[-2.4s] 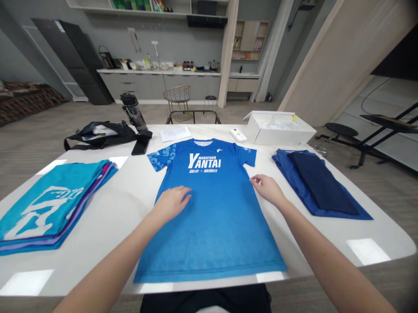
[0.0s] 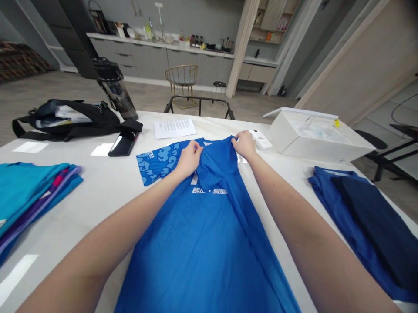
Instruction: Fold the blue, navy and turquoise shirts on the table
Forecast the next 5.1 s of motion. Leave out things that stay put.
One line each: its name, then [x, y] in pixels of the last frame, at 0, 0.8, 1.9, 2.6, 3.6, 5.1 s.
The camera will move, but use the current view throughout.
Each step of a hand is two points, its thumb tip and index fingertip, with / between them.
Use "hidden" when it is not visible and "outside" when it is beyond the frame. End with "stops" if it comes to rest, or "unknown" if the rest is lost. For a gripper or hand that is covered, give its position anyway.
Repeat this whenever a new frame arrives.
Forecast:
blue marathon T-shirt: [204, 228] [204, 249] [204, 299] outside outside [202, 287]
left hand: [202, 147]/[201, 151] [217, 197]/[223, 191] outside outside outside outside
right hand: [233, 139]/[234, 140] [227, 197]/[226, 195] outside outside outside outside

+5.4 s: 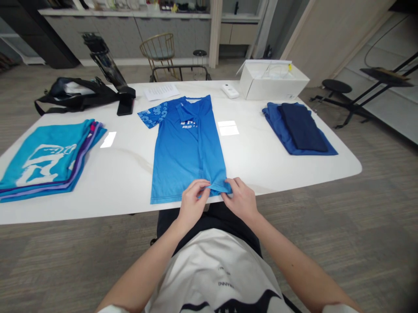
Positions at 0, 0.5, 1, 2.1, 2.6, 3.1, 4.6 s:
blue marathon T-shirt: [187, 150] [189, 150] [190, 151] [192, 160] [193, 159] [193, 154] [190, 145]
left hand: [208, 188]/[212, 187] [206, 193]/[209, 192] [207, 200]/[207, 203] [171, 116]/[174, 115] [183, 107]/[180, 108] [179, 101]/[180, 100] [158, 82]/[157, 88]
right hand: [225, 191]/[225, 183] [235, 190]/[230, 184] [234, 196]/[231, 195] [191, 112]/[192, 115] [206, 98]/[207, 97] [208, 93]/[209, 95] [182, 89]/[181, 90]

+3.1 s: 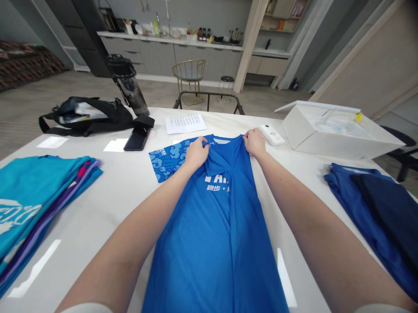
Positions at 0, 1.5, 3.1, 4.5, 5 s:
blue marathon T-shirt: [212, 224] [212, 222] [227, 221] [228, 228] [232, 250]
left hand: [207, 145]/[207, 143] [185, 129]/[181, 136] [217, 135]/[212, 136] [224, 151]/[224, 148] [224, 214]/[222, 210]
right hand: [244, 136]/[245, 137] [212, 128]/[210, 128] [247, 143]/[251, 142] [241, 162]/[241, 159] [229, 206]/[224, 202]

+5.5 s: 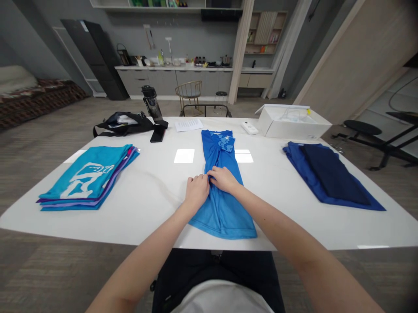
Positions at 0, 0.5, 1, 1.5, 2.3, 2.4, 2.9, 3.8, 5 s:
left hand: [207, 181]/[209, 181] [198, 203]/[198, 201] [199, 222]/[201, 217] [204, 227]/[209, 220] [212, 244]/[216, 240] [214, 241]/[218, 236] [218, 233]/[222, 231] [219, 157]/[219, 152] [212, 202]/[220, 199]
right hand: [212, 177]/[209, 177] [216, 183]/[212, 179] [217, 205]/[216, 202] [227, 218]/[220, 213] [234, 239]/[234, 236] [236, 236]/[236, 236] [236, 237]/[236, 236] [232, 142]/[236, 140] [234, 194]/[232, 192]

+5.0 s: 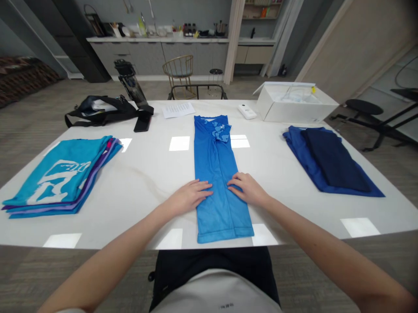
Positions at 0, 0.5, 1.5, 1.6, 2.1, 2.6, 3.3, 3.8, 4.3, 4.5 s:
blue marathon T-shirt: [218, 174] [220, 178] [216, 149] [215, 144] [214, 138] stops
left hand: [204, 198]/[213, 195] [198, 240]/[214, 238] [205, 138]/[206, 139] [205, 127]/[206, 128] [204, 112]/[203, 115] [199, 114]/[197, 109] [210, 122]/[207, 117] [212, 132]/[210, 126] [210, 141]/[209, 135] [203, 145]/[201, 137]
right hand: [229, 188]/[227, 186] [259, 235]/[249, 232] [234, 138]/[233, 139] [229, 127]/[229, 129] [225, 110]/[225, 114] [224, 114]/[224, 113] [213, 122]/[215, 118] [220, 129]/[221, 124] [221, 138]/[220, 134] [235, 141]/[234, 144]

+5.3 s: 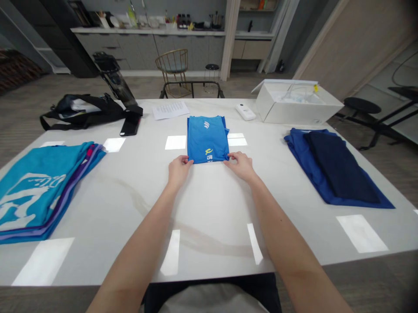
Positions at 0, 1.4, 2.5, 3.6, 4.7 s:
left hand: [192, 160]/[190, 158] [191, 156]/[191, 150] [191, 158]/[190, 161] [188, 165]/[187, 169] [208, 171]/[209, 162]
right hand: [225, 161]/[227, 157] [229, 154]/[228, 147] [225, 160]/[226, 162] [231, 162]/[232, 169] [222, 168]/[221, 159]

